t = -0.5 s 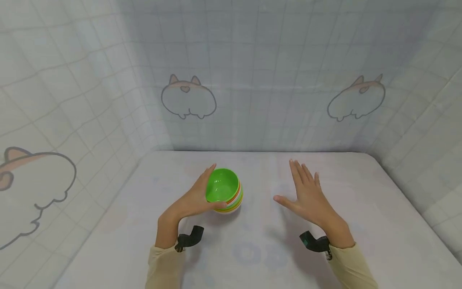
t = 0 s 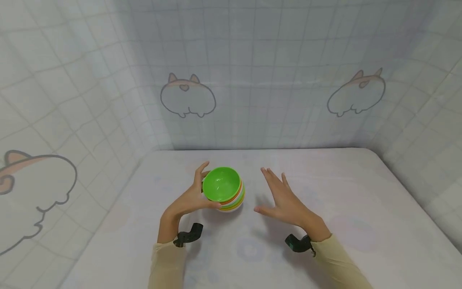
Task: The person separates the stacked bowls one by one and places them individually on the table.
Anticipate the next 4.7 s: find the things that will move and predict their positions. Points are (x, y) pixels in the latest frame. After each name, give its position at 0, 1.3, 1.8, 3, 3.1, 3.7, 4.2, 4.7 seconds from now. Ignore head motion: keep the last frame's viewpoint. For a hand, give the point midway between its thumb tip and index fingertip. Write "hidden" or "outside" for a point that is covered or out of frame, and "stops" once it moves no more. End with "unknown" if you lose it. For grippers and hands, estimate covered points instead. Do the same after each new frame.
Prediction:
green bowl: (222, 185) (222, 186) (222, 185) (221, 185) (222, 185) (226, 180) (251, 181) (275, 185)
left hand: (208, 184) (211, 190) stops
right hand: (253, 190) (216, 191) (215, 190) (216, 187) (216, 188) (221, 183) (247, 185) (271, 189)

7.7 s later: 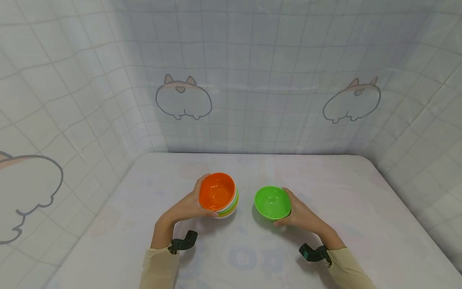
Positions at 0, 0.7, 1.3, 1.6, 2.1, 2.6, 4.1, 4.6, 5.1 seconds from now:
right hand: (269, 208) (274, 206) (274, 206) (274, 205) (275, 200) (270, 195) (207, 189) stops

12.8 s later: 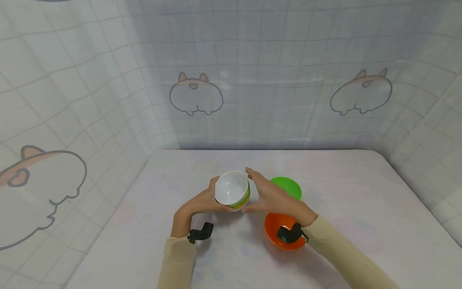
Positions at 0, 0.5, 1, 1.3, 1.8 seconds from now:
right hand: (237, 190) (227, 187) (227, 185) (227, 186) (229, 183)

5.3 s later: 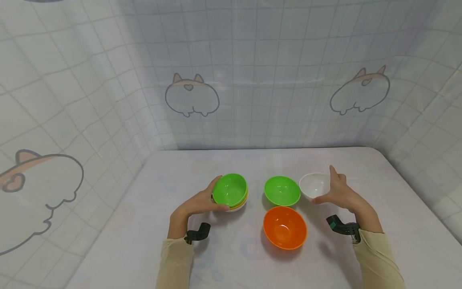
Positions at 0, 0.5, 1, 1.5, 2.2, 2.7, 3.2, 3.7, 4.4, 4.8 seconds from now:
white bowl: (316, 187) (317, 190) (319, 191) (321, 192) stops

